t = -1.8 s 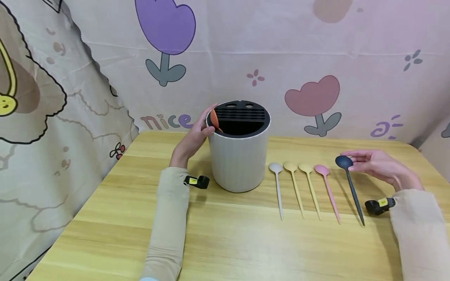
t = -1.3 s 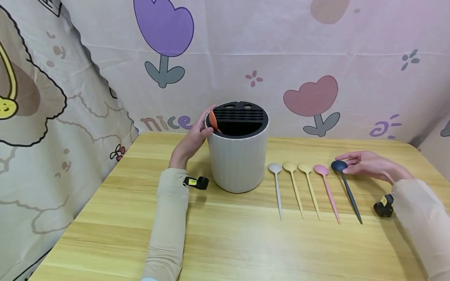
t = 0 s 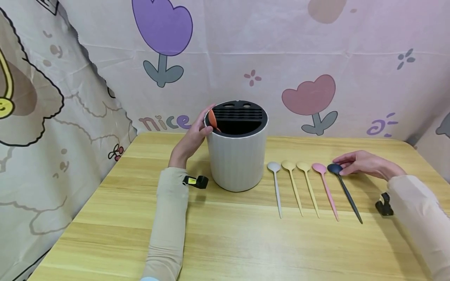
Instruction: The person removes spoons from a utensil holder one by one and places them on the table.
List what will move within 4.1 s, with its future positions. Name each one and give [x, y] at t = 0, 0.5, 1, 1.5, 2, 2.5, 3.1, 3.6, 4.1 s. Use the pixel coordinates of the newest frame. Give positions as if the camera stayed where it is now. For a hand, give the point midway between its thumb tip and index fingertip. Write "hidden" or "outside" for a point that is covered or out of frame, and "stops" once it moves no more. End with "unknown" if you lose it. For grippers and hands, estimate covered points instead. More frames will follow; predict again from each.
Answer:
right hand: [335, 169] [334, 161] [316, 151] [284, 137] [258, 121] [230, 118] [208, 120] [207, 117] [217, 116]

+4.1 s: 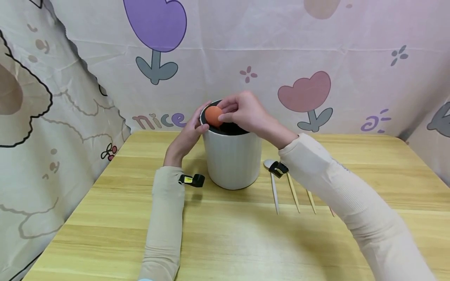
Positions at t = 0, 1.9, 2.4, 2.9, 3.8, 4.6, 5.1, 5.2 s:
orange spoon: [214, 119] [249, 115] [265, 141] [268, 158] [285, 166] [310, 169] [333, 169] [338, 172]
right hand: [213, 114] [253, 88] [263, 108] [264, 127] [277, 139] [302, 142] [326, 145] [330, 148]

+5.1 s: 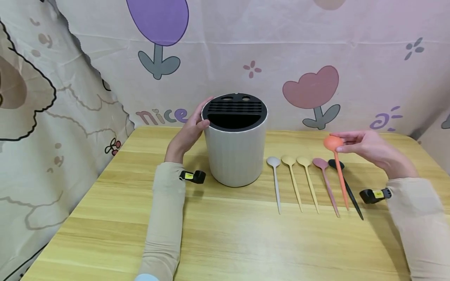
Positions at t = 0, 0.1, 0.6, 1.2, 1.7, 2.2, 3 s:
orange spoon: [339, 169] [344, 171] [355, 176] [363, 180] [366, 184] stops
right hand: [332, 143] [336, 146] [348, 151] [356, 157] [359, 162] [354, 165] [354, 164]

